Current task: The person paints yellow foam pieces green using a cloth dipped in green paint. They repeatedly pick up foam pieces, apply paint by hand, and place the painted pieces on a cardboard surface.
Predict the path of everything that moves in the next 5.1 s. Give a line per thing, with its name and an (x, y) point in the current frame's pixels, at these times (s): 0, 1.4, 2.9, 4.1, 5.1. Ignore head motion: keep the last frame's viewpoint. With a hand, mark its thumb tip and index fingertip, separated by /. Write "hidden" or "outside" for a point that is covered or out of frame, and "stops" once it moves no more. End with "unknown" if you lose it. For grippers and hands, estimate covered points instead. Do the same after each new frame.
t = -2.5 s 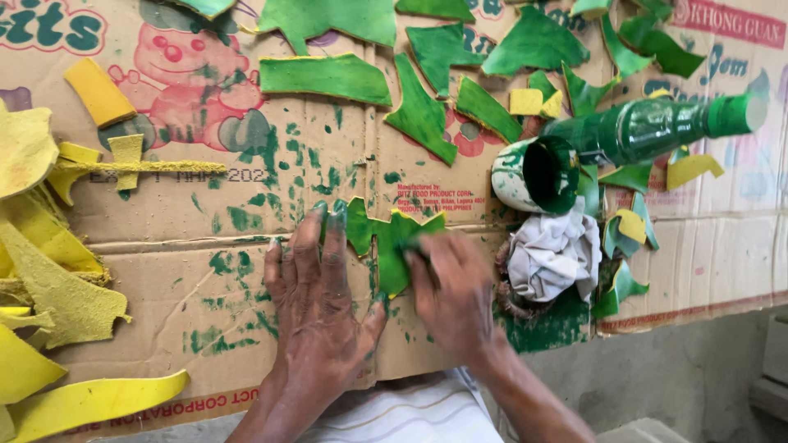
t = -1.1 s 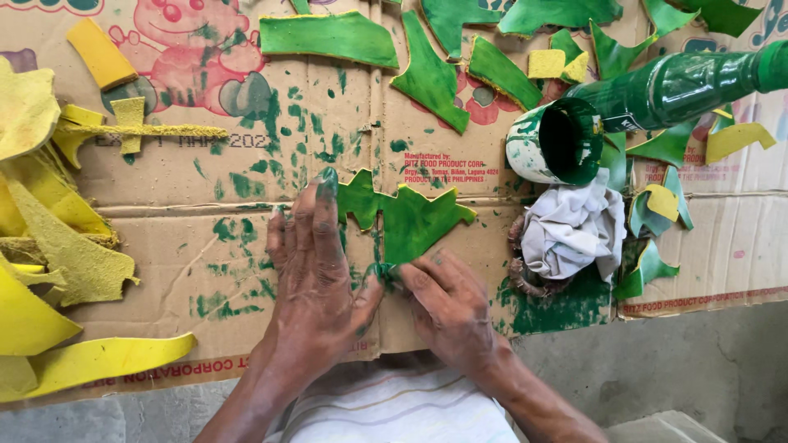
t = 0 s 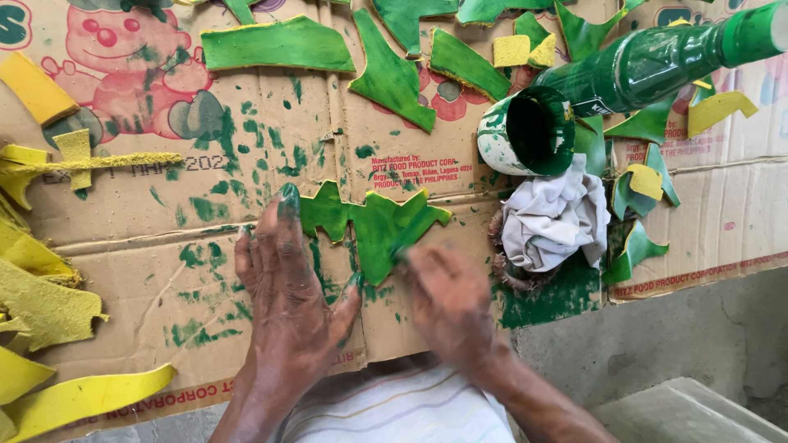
jagged green-painted foam piece: (382, 226) (377, 229) (371, 243) (320, 219) (129, 192)
small paint-soaked green cloth: (401, 252) (430, 190) (436, 239) (394, 260) (295, 309)
left hand: (357, 291)/(283, 205) (358, 290)/(289, 206) (332, 293)/(286, 197) (320, 273)/(270, 116) (181, 273)/outside
right hand: (405, 266)/(402, 253) (432, 198)/(438, 184) (436, 252)/(445, 240) (399, 273)/(411, 256) (312, 319)/(322, 299)

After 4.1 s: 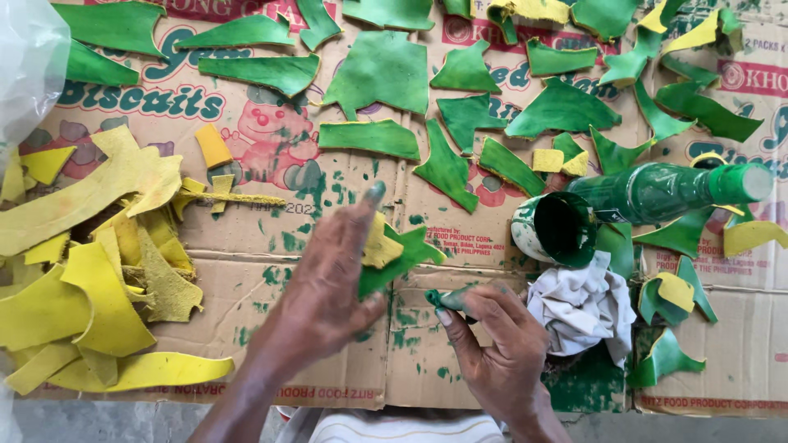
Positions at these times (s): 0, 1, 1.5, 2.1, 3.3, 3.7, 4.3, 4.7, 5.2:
jagged green-painted foam piece: (392, 253) (319, 213) (473, 268) (660, 362) (728, 287) stops
small paint-soaked green cloth: (441, 299) (362, 304) (509, 367) outside outside outside outside outside (527, 294)
left hand: (384, 298)/(375, 183) (302, 266)/(260, 137) (472, 327)/(491, 178) (680, 409)/(784, 323) (697, 358)/(770, 331) (697, 394)/(746, 361) (668, 385)/(714, 348) (700, 401)/(739, 383) (502, 329)/(513, 310)
right hand: (443, 311)/(454, 298) (371, 316)/(380, 300) (510, 375)/(540, 359) outside outside outside outside outside (529, 302)/(550, 295)

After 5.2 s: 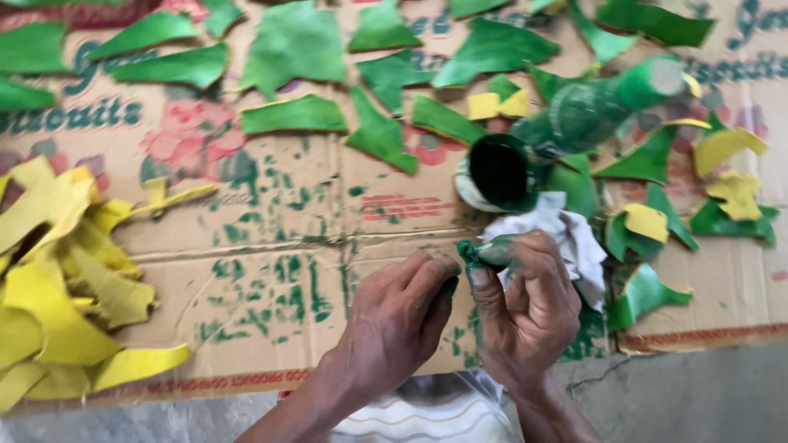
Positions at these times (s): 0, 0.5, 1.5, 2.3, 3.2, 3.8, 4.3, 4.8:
small paint-soaked green cloth: (469, 253) (315, 275) (257, 294) (295, 279) (313, 281) (379, 249) (383, 245) (413, 237)
smooth yellow foam strip: hidden (8, 326) (156, 274) (207, 272) (206, 275) (288, 262) (321, 210) (331, 248)
squarish yellow foam piece: hidden outside (121, 289) (186, 275) stops
tapered rough yellow foam piece: hidden hidden (159, 193) (204, 210) (199, 230) (234, 277) stops
thin yellow foam sliver: (179, 199) (179, 199) (179, 199) (179, 199) (248, 212) (263, 205) stops
left hand: (450, 291)/(454, 269) (320, 311)/(312, 279) (211, 285)/(151, 241) (231, 269)/(198, 242) (252, 279)/(199, 239) (289, 263)/(281, 210) (373, 271)/(347, 208) (343, 212)/(340, 194)
right hand: (473, 261)/(492, 251) (324, 282)/(333, 267) (265, 300)/(269, 287) (306, 287)/(312, 279) (323, 291)/(328, 281) (384, 260)/(397, 249) (393, 255)/(403, 240) (420, 246)/(431, 236)

